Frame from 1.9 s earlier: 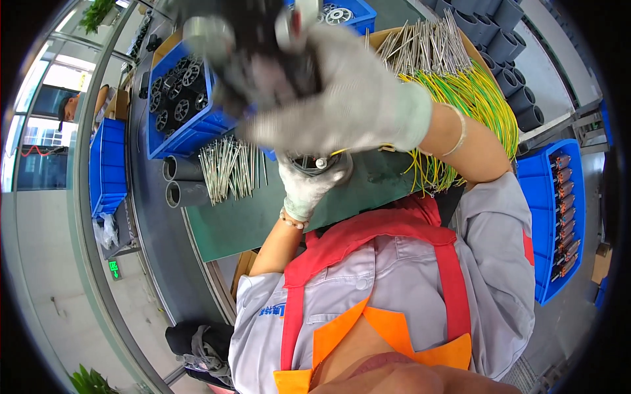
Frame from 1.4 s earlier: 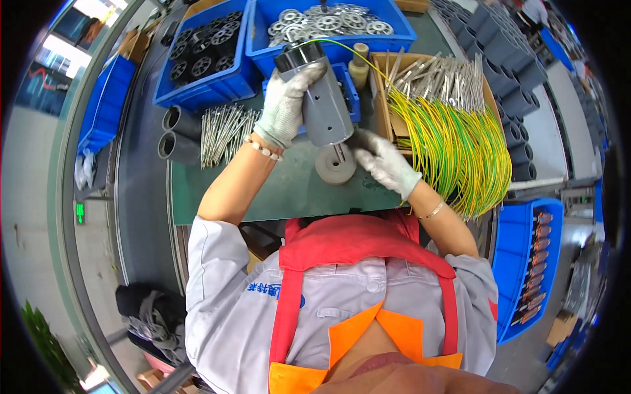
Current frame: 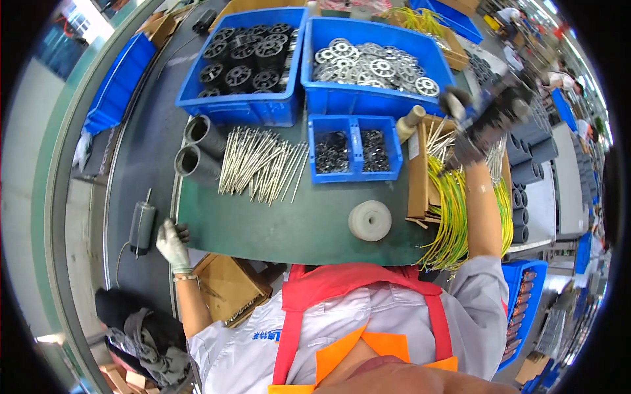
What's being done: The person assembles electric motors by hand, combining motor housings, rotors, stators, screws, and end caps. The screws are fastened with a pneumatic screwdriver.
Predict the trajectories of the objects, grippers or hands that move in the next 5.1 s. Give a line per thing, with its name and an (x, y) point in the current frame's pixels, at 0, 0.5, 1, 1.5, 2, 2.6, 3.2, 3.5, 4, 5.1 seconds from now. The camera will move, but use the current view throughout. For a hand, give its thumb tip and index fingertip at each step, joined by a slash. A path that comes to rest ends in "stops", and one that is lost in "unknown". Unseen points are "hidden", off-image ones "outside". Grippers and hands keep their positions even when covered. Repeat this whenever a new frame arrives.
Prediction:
rotor with copper windings: hidden hidden hidden hidden hidden (527, 289) (452, 250) (432, 245) (435, 254) (397, 228)
left hand: (169, 219)/(177, 219) (291, 219)/(289, 212) (316, 177)/(318, 166) (318, 153)/(320, 146) (315, 140)/(315, 132) (347, 218)/(359, 208) (456, 255)/(453, 238) (428, 250)/(427, 225) (368, 239)/(362, 199) (381, 242)/(373, 200)
right hand: (458, 100)/(448, 91) (386, 69)/(387, 65) (376, 214)/(378, 203) (465, 249)/(473, 235) (515, 291)/(516, 285) (536, 284)/(534, 289) (437, 282)/(436, 263) (426, 264)/(444, 228) (419, 257)/(429, 245) (383, 222)/(388, 209)

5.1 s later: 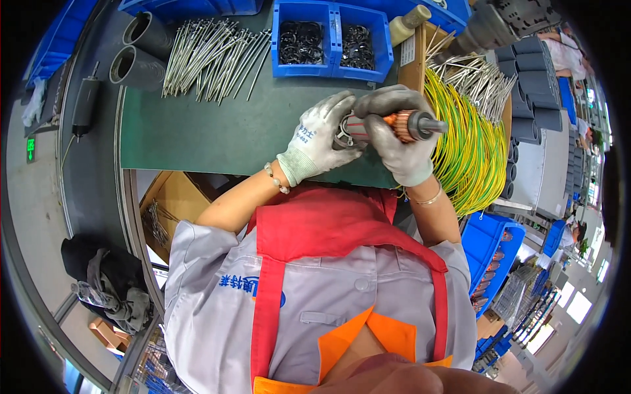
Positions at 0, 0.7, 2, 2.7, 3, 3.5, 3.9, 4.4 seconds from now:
silver spoked end cap: (350, 131) (352, 133) (324, 120) (351, 126) (351, 126) (351, 126) (351, 126) hidden
rotor with copper windings: (394, 126) (376, 118) (331, 117) (368, 118) (368, 118) hidden hidden hidden
beige guide sleeve: (408, 25) (408, 25) (408, 25) (408, 25) (408, 25) (379, 29) (454, 69) (453, 113)
gray cylindrical motor housing: hidden hidden (543, 86) (531, 144) (488, 231) hidden (537, 103) (362, 114)
left hand: (356, 154)/(350, 100) (351, 151)/(348, 98) (311, 124)/(310, 93) (325, 147)/(303, 99) (388, 225)/(414, 165) (458, 309)/(515, 101) (441, 164)/(463, 17) (357, 154)/(358, 86)
right hand: (365, 124)/(373, 107) (416, 29)/(427, 23) (547, 89)/(552, 87) (545, 142)/(540, 150) (477, 217)/(483, 206) (385, 130)/(403, 64) (514, 170)/(556, 120) (458, 128)/(471, 59)

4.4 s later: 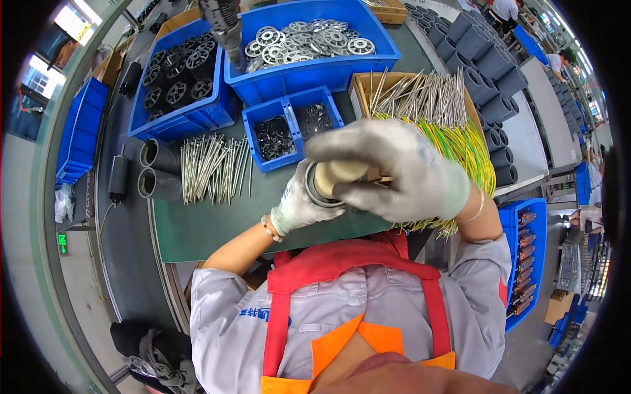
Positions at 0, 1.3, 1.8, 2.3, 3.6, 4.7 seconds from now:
rotor with copper windings: hidden (343, 192) (344, 192) (330, 180) stops
beige guide sleeve: (340, 172) hidden (345, 85) stops
gray cylindrical motor housing: (323, 185) (334, 188) (336, 191) (328, 183) stops
black spoked end cap: hidden hidden hidden (176, 87) (246, 193) (373, 161)
left hand: (342, 214)/(326, 159) (339, 214)/(319, 177) (341, 219)/(320, 172) (181, 85)/(173, 79) (268, 223)/(228, 164) (333, 207)/(318, 151)
right hand: (350, 179)/(329, 134) (339, 219)/(333, 161) (316, 138)/(313, 132) (316, 137)/(310, 125) (342, 178)/(334, 167) (364, 193)/(387, 132)

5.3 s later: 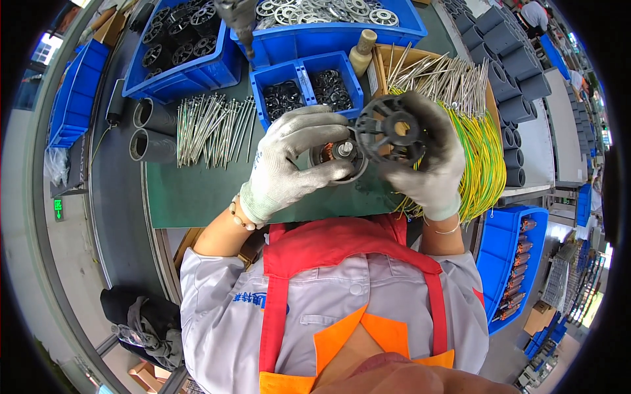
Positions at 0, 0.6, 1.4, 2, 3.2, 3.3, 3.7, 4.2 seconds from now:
rotor with copper windings: (337, 154) (336, 153) (346, 149) (351, 150) (349, 149) (349, 149) (349, 149) hidden
black spoked end cap: (393, 131) (392, 122) (341, 147) (340, 156) (349, 153) stops
long screw with washer: hidden hidden hidden hidden (236, 101) (239, 96) (287, 70) (347, 107)
long screw with yellow-green ground wire: hidden hidden hidden hidden (420, 54) (424, 63) (454, 109) (405, 175)
left hand: (345, 183)/(340, 125) (343, 178)/(333, 133) (330, 187)/(314, 108) (295, 145)/(287, 116) (271, 115)/(270, 93) (273, 108)/(279, 89) (308, 97)/(316, 81) (343, 150)/(343, 99)
right hand: (369, 166)/(406, 98) (383, 158)/(412, 95) (337, 195)/(344, 126) (335, 197)/(349, 127) (407, 61)/(406, 59) (419, 61)/(414, 56) (475, 127)/(461, 108) (443, 185)/(430, 168)

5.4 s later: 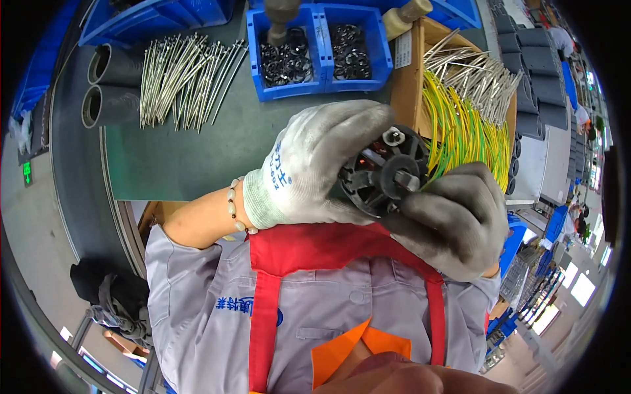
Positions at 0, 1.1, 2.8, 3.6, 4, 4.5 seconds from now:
black pneumatic screwdriver: (282, 15) hidden outside outside (451, 27) (432, 6)
rotor with copper windings: (404, 179) (396, 170) (386, 151) (387, 147) hidden hidden
gray cylindrical motor housing: (360, 177) (360, 167) (358, 152) (358, 151) hidden hidden
black spoked end cap: (386, 172) (382, 164) (380, 158) (382, 156) hidden hidden
long screw with washer: (393, 137) (389, 128) (373, 107) (375, 106) hidden hidden
long screw with yellow-green ground wire: (414, 194) (397, 200) (370, 166) (369, 162) hidden hidden
left hand: (365, 208)/(385, 115) (355, 214)/(379, 108) (383, 171)/(368, 93) (384, 169)/(369, 94) (371, 169)/(366, 106) (363, 160)/(355, 100)
right hand: (398, 228)/(410, 208) (373, 232)/(392, 205) unknown

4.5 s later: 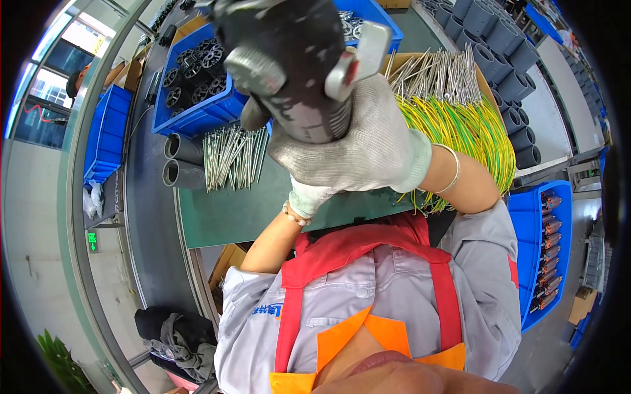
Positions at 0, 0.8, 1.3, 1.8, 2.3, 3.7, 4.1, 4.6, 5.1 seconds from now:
black pneumatic screwdriver: (291, 69) (281, 65) (309, 49) (267, 63) (273, 61) hidden (324, 66) stops
gray cylindrical motor housing: hidden hidden (324, 165) hidden hidden (326, 117) stops
black spoked end cap: hidden hidden (322, 163) hidden hidden (310, 77) stops
left hand: (353, 172)/(329, 133) (349, 177)/(346, 145) (346, 171)/(323, 130) (338, 175)/(324, 138) (335, 172)/(327, 136) (321, 78)/(303, 73) (317, 79)/(317, 72) (315, 74)/(302, 72) (312, 74)/(302, 71)
right hand: (281, 154)/(263, 82) (266, 155)/(252, 87) (284, 120)/(269, 58) (279, 146)/(274, 90) (282, 142)/(275, 87) (322, 160)/(338, 113) (326, 157)/(333, 122) stops

